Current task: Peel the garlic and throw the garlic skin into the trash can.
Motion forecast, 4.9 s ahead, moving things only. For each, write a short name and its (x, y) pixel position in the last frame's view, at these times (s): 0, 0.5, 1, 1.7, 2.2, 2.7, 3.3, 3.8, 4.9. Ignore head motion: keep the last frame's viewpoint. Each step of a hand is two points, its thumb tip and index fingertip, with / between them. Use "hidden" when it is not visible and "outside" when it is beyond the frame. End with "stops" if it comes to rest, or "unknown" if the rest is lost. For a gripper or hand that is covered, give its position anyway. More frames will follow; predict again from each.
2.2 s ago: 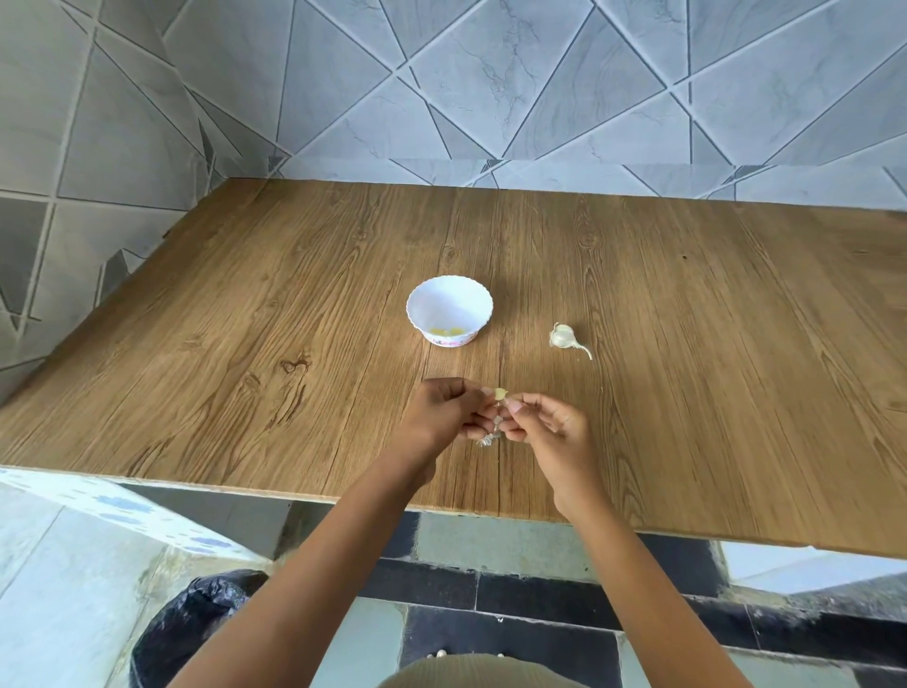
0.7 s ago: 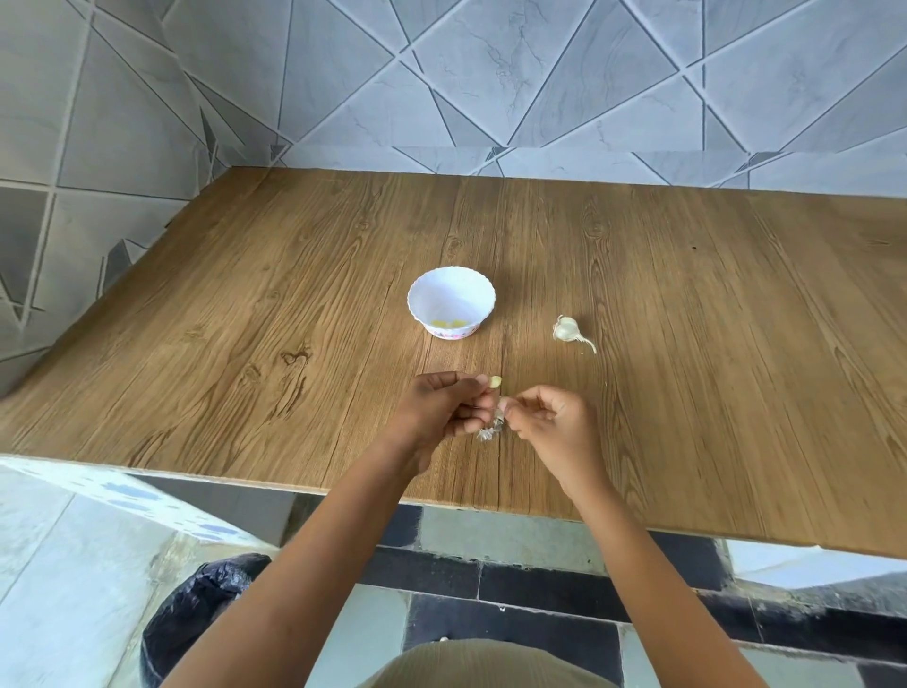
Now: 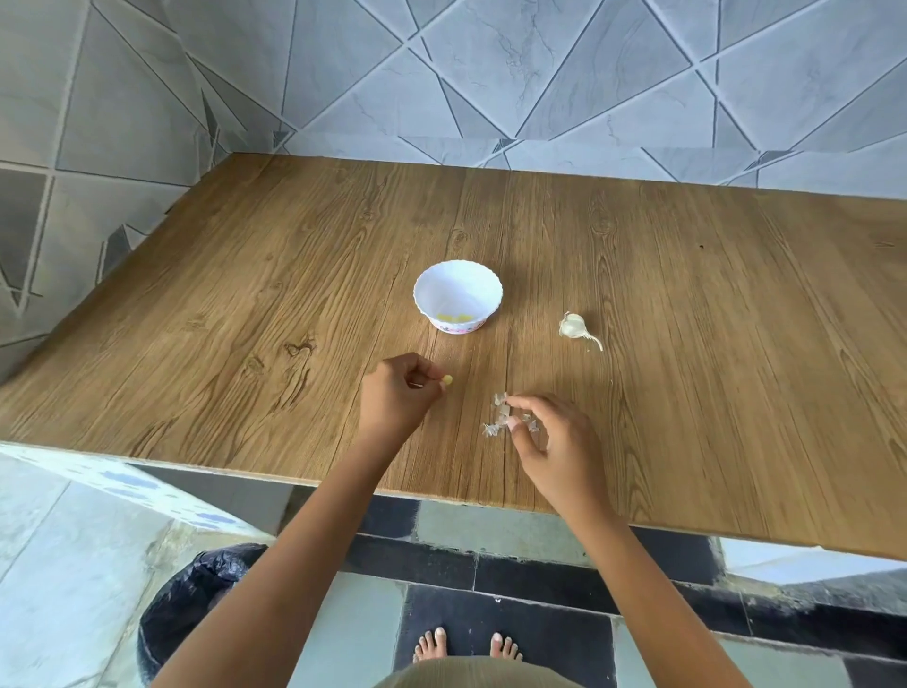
peeled garlic clove: (446, 380) (428, 376) hidden hidden (422, 378) stops
bunch of papery garlic skins: (503, 417) (503, 417) (494, 416) (483, 427) hidden hidden hidden (489, 402) (459, 396)
left hand: (447, 381)/(440, 380) (423, 376)/(420, 372) (462, 395)/(468, 391) (451, 396)/(458, 394) (452, 371)/(492, 370) (447, 370)/(475, 367) (461, 368)/(490, 368) (482, 370)/(519, 368) (450, 364)/(487, 358)
right hand: (512, 421)/(505, 402) (519, 430)/(522, 404) (508, 408)/(520, 381) (501, 416)/(486, 417) (464, 400)/(446, 394) (461, 392)/(449, 379) (470, 387)/(469, 386) (555, 391)/(554, 375) (539, 376)/(572, 348)

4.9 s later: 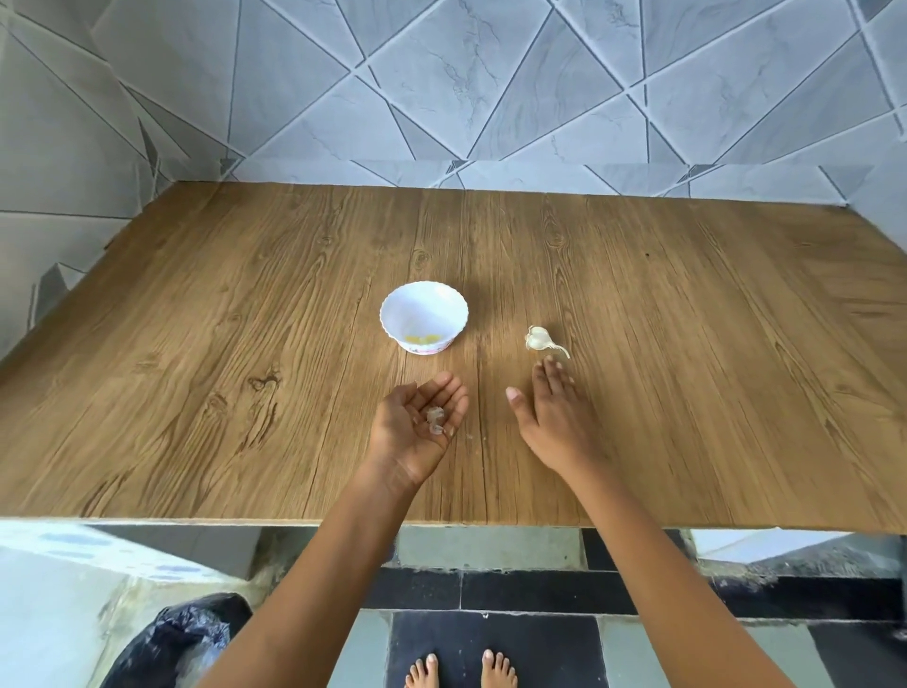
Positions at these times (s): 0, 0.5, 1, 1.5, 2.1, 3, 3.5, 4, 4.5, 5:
bunch of papery garlic skins: (435, 420) (405, 431) (388, 439) (407, 442) (432, 444) (419, 451) (438, 444) (441, 448) (438, 456) (436, 442)
left hand: (423, 386)/(459, 378) (392, 399)/(425, 389) (374, 406)/(409, 394) (391, 408)/(426, 401) (415, 407)/(442, 409) (397, 420)/(425, 412) (421, 409)/(456, 405) (426, 416)/(463, 409) (421, 424)/(459, 416) (422, 413)/(457, 406)
right hand: (510, 390)/(539, 360) (457, 461)/(476, 407) (465, 483)/(445, 450) (497, 472)/(470, 460) (433, 426)/(433, 421) (431, 425)/(430, 431) (492, 447)/(478, 431) (497, 474)/(492, 453) (503, 441)/(499, 447) (443, 440)/(450, 439)

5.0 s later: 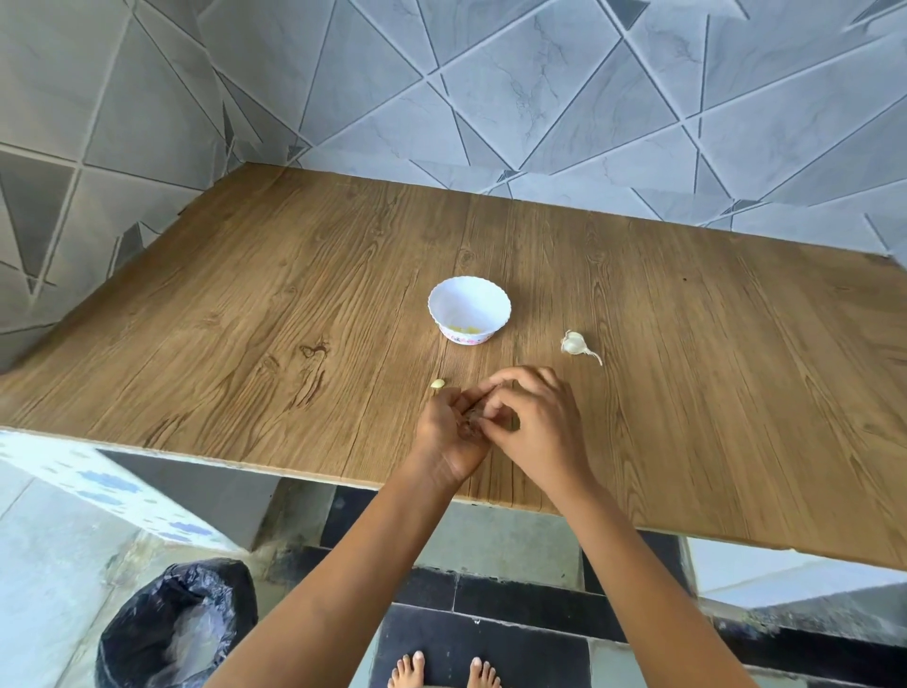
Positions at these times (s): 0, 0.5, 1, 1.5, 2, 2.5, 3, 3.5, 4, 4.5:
bunch of papery garlic skins: (472, 423) (431, 442) (123, 635) outside hidden hidden hidden hidden hidden hidden
left hand: (461, 394)/(497, 391) (410, 420)/(448, 403) (100, 598)/(125, 566) outside (141, 646)/(147, 635) (136, 657)/(161, 638) (139, 659)/(163, 641) (35, 648)/(65, 630) (99, 556)/(97, 530) (442, 423)/(438, 397)
right hand: (480, 420)/(489, 420) (481, 423)/(474, 395) (188, 562)/(167, 537) (63, 602)/(61, 587) (176, 614)/(174, 609) (176, 652)/(183, 648) (131, 664)/(141, 650) (110, 606)/(133, 581) (166, 547)/(206, 483) (543, 452)/(557, 418)

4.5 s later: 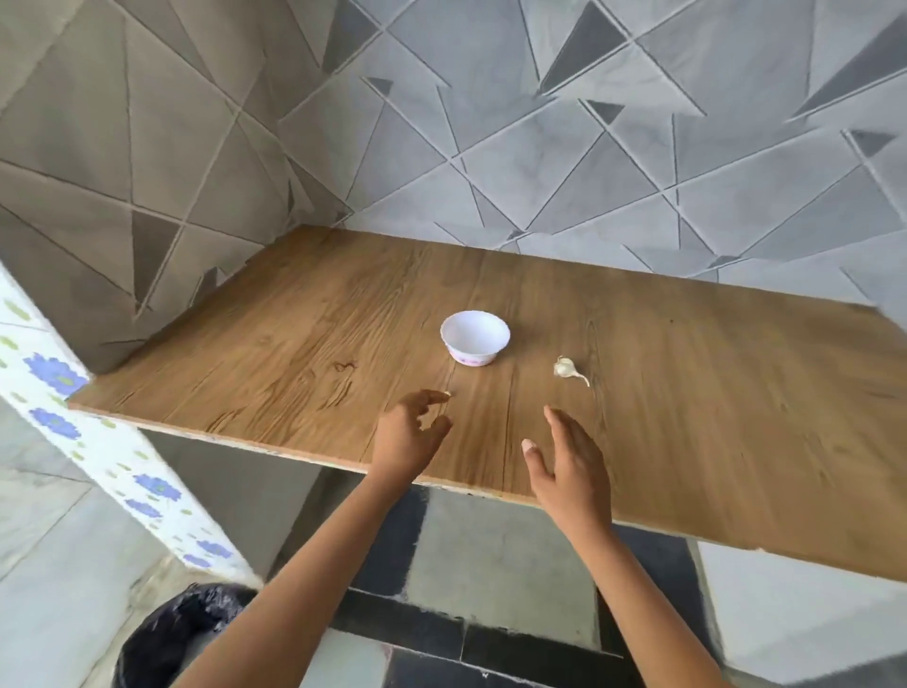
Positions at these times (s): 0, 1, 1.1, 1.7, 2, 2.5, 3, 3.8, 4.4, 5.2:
garlic bulb with stem: (565, 367) (565, 367) (565, 367) (572, 370) (585, 370) (579, 369) (567, 361) (562, 354) stops
pale garlic clove: hidden hidden hidden hidden hidden hidden (602, 374) (547, 395) (507, 427) (516, 412)
left hand: (448, 415)/(446, 396) (481, 342)/(480, 344) (481, 341)/(482, 344) (571, 377)/(571, 365) (580, 376)/(585, 357) (582, 370)/(584, 361) (569, 357)/(566, 352) (548, 400)/(549, 390) (503, 421)/(500, 422) (511, 409)/(512, 414)
right hand: (528, 439)/(544, 417) (552, 416)/(581, 398) (551, 415)/(579, 398) (600, 377)/(593, 361) (590, 365)/(590, 361) (585, 370)/(585, 362) (600, 371)/(599, 366) (546, 392)/(547, 396) (539, 419)/(551, 406) (527, 422)/(527, 408)

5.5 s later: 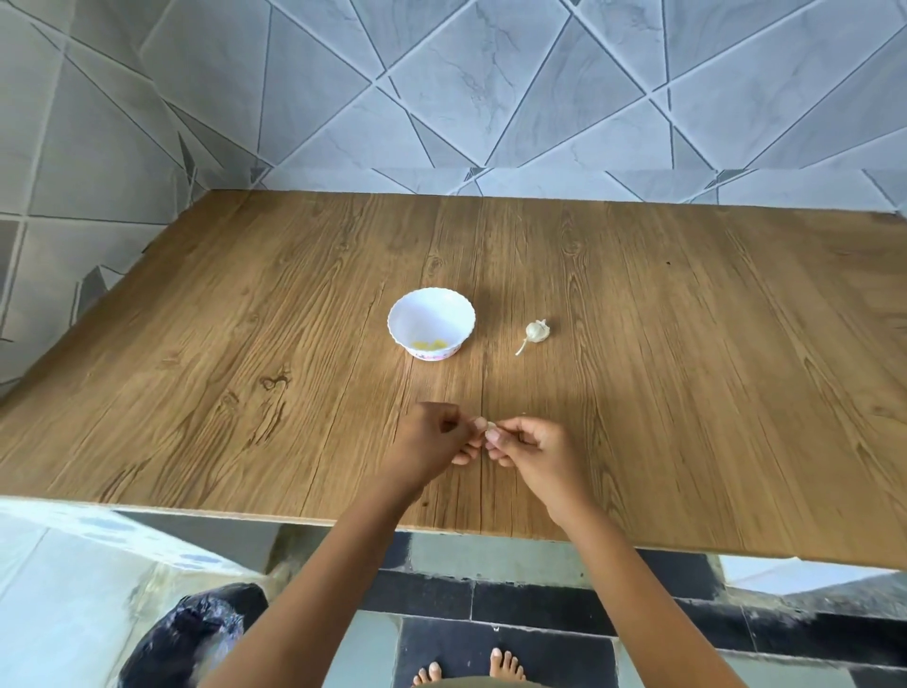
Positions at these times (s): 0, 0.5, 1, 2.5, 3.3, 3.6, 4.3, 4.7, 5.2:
pale garlic clove: (485, 426) (478, 420) (487, 402) (488, 429) (484, 426) (485, 428) (492, 423) (486, 422) (484, 433)
small garlic clove: hidden (485, 416) (523, 389) (578, 333) stops
left hand: (479, 420)/(476, 433) (473, 417)/(468, 434) (483, 401)/(480, 410) (478, 431)/(482, 434) (473, 432)/(475, 426) (476, 426)/(476, 427) (474, 431)/(470, 426) (478, 420)/(481, 415) (471, 428)/(474, 434)
right hand: (487, 432)/(483, 433) (480, 425)/(487, 430) (520, 399)/(525, 409) (488, 436)/(484, 435) (490, 430)/(496, 436) (485, 431)/(483, 434) (495, 430)/(491, 433) (487, 428)/(482, 433) (495, 436)/(493, 445)

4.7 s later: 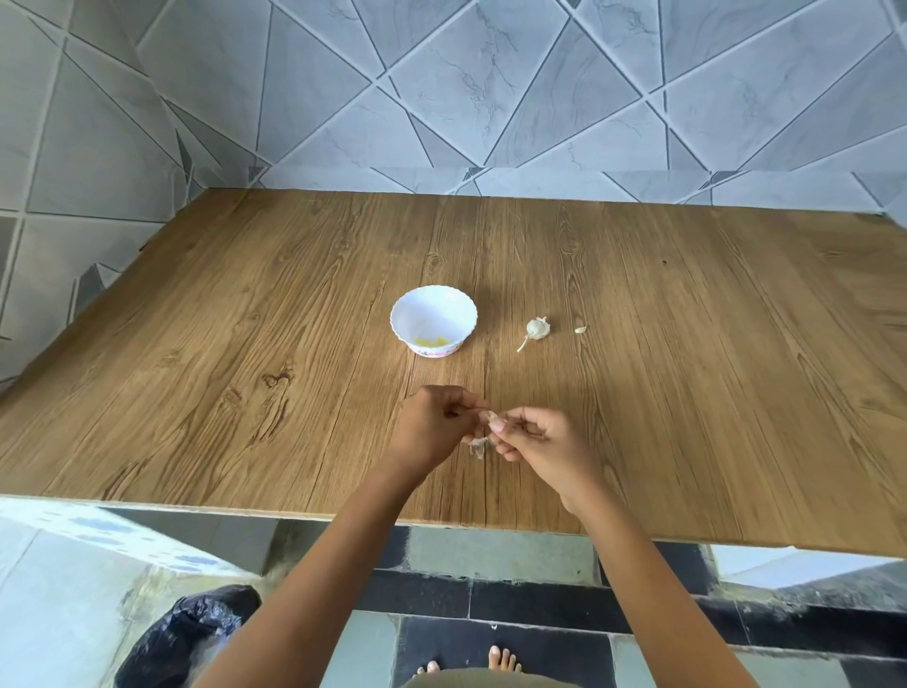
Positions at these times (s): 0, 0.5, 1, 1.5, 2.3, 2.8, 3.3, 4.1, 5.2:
left hand: (482, 415)/(484, 411) (475, 423)/(478, 429) (478, 422)/(485, 424) (474, 419)/(475, 413) (472, 407)/(467, 416) (475, 416)/(473, 424) (474, 413)/(475, 421) (471, 418)/(465, 421) (490, 421)/(491, 413)
right hand: (491, 422)/(487, 428) (499, 431)/(497, 440) (496, 427)/(488, 436) (485, 430)/(483, 417) (489, 424)/(501, 438) (493, 421)/(483, 423) (487, 426)/(484, 417) (493, 425)/(497, 410) (502, 421)/(494, 422)

